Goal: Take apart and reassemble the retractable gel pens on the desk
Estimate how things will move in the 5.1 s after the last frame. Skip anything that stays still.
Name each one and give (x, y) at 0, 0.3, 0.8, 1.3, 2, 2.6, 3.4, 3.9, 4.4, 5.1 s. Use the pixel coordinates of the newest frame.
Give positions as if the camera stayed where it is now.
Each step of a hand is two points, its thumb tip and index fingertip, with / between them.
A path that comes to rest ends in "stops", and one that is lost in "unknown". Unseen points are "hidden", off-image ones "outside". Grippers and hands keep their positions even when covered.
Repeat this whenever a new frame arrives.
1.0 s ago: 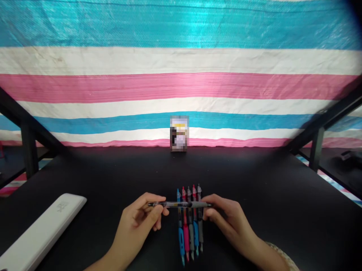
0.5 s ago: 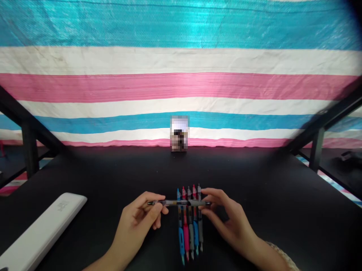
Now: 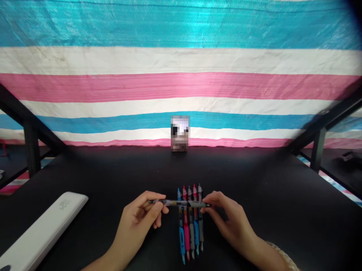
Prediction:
grey gel pen: (179, 203) (178, 204) (177, 210) (154, 193) (139, 215) (144, 220) (141, 223) (131, 216) (126, 216) (126, 217)
left hand: (163, 201)/(166, 200) (163, 201)/(166, 200) (159, 206)/(165, 204) (141, 183)/(140, 177) (143, 188)/(140, 173) (147, 192)/(145, 183) (149, 194)/(146, 185) (139, 187)/(136, 178) (138, 186)/(135, 178) (132, 191)/(134, 183)
right hand: (205, 206)/(203, 204) (206, 208)/(204, 210) (202, 205)/(214, 228) (188, 182)/(180, 188) (193, 146)/(190, 132) (206, 189)/(200, 181) (206, 193)/(200, 188) stops

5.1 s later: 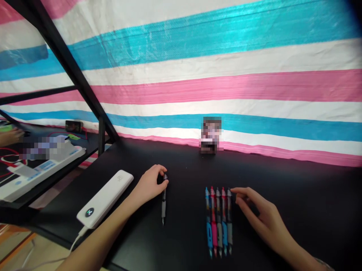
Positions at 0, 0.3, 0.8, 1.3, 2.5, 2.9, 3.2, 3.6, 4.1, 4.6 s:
grey gel pen: (164, 198) (170, 192) stops
blue gel pen: (208, 221) (208, 221) (209, 221) (207, 209) (203, 199) (204, 201) stops
left hand: (167, 179)/(168, 173) (180, 182)/(187, 177) (210, 215)/(215, 220) (205, 208)/(215, 209) (201, 200)/(203, 205) (202, 201)/(205, 208) (201, 201)/(205, 202) (205, 202)/(207, 196) stops
right hand: (239, 199)/(233, 194) (240, 196)/(233, 193) (244, 197)/(235, 194) (231, 226)/(227, 232) (236, 172)/(221, 156) (228, 156)/(213, 142) (229, 162)/(222, 159) (228, 199)/(229, 209) (227, 154)/(215, 142) (229, 194)/(236, 213)

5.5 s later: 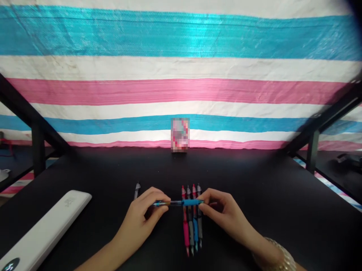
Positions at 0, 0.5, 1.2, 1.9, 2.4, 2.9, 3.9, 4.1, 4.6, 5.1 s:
blue gel pen: (178, 203) (178, 207) (178, 207) (176, 202) (175, 200) (178, 204) (177, 212) (177, 209) (177, 212) (177, 213)
left hand: (165, 205)/(170, 205) (166, 206)/(170, 205) (167, 206)/(169, 205) (160, 202)/(161, 202) (160, 201)/(160, 201) (164, 206)/(163, 203) (167, 214)/(167, 211) (166, 211)/(165, 209) (167, 212)/(166, 211) (168, 214)/(168, 211)
right hand: (197, 203)/(199, 209) (197, 203)/(200, 214) (198, 202)/(201, 215) (210, 203)/(214, 204) (218, 201)/(222, 201) (208, 204)/(213, 206) (203, 216)/(196, 207) (204, 210)/(201, 211) (201, 215)/(199, 216) (202, 215)/(207, 231)

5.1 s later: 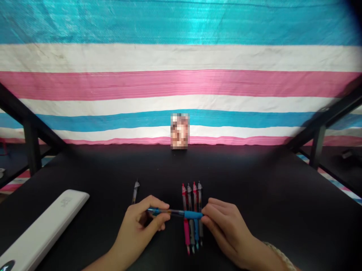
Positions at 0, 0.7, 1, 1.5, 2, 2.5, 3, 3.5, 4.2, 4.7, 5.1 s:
blue gel pen: (177, 213) (162, 204) (155, 210) (155, 216) (152, 216) (141, 208) (136, 206) (130, 213) (141, 187) stops
pink gel pen: (186, 219) (186, 219) (186, 219) (186, 219) (186, 219) (186, 219) (186, 219) (186, 219) (178, 220) (179, 221) (176, 225)
left hand: (167, 213)/(168, 211) (157, 198)/(157, 196) (155, 191)/(151, 171) (159, 194)/(154, 178) (158, 195)/(154, 177) (149, 186)/(143, 172) (148, 187)/(148, 172) (142, 188)/(142, 180) (181, 224)/(183, 225) (178, 222)/(180, 214) (181, 226)/(179, 225)
right hand: (203, 215)/(208, 231) (194, 231)/(192, 236) (199, 225)/(191, 224) (199, 224)/(191, 225) (199, 224)/(192, 226) (200, 222)/(191, 226) (200, 222)/(191, 225) (201, 222)/(193, 223) (209, 214)/(200, 213) (193, 223)/(198, 232) (198, 221)/(195, 227)

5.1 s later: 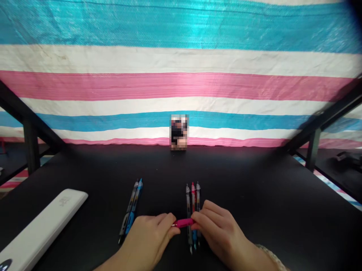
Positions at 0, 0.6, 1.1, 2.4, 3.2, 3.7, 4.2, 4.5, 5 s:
pink gel pen: (174, 225) (179, 203) (178, 207) (176, 205) (175, 203) (177, 202) (177, 198) (177, 198) (178, 203)
left hand: (179, 226)/(177, 225) (161, 204)/(164, 202) (159, 204)/(163, 205) (158, 203)/(161, 202) (157, 201)/(161, 201) (156, 199)/(159, 199) (152, 196)/(156, 197) (152, 196)/(155, 198) (158, 200)/(161, 202)
right hand: (196, 221)/(192, 227) (201, 202)/(203, 210) (204, 205)/(203, 212) (200, 201)/(205, 218) (198, 200)/(200, 211) (205, 203)/(212, 206) (219, 200)/(224, 200) (220, 199)/(226, 199) (209, 202)/(216, 204)

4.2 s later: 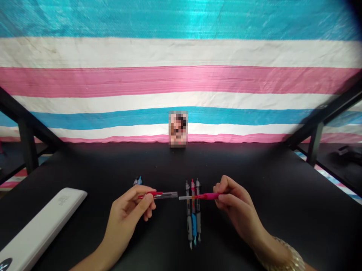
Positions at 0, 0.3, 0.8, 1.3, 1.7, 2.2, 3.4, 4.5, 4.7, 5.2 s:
pink gel pen: (176, 196) (176, 195) (178, 200) (177, 203) (176, 204) (176, 203) (175, 201) (171, 204) (155, 199) (154, 216)
left hand: (151, 194)/(155, 195) (151, 194)/(154, 195) (157, 198)/(160, 200) (157, 199)/(159, 203) (158, 198)/(160, 203) (157, 200)/(160, 202) (157, 195)/(159, 200) (157, 196)/(157, 194) (150, 184)/(150, 176) (155, 188)/(151, 180)
right hand: (219, 196)/(224, 196) (220, 196)/(226, 195) (209, 199)/(216, 201) (202, 206)/(201, 206) (203, 204)/(200, 208) (201, 207)/(199, 207) (201, 205)/(201, 209) (193, 220)/(198, 227) (198, 214)/(192, 211) (198, 212)/(191, 211)

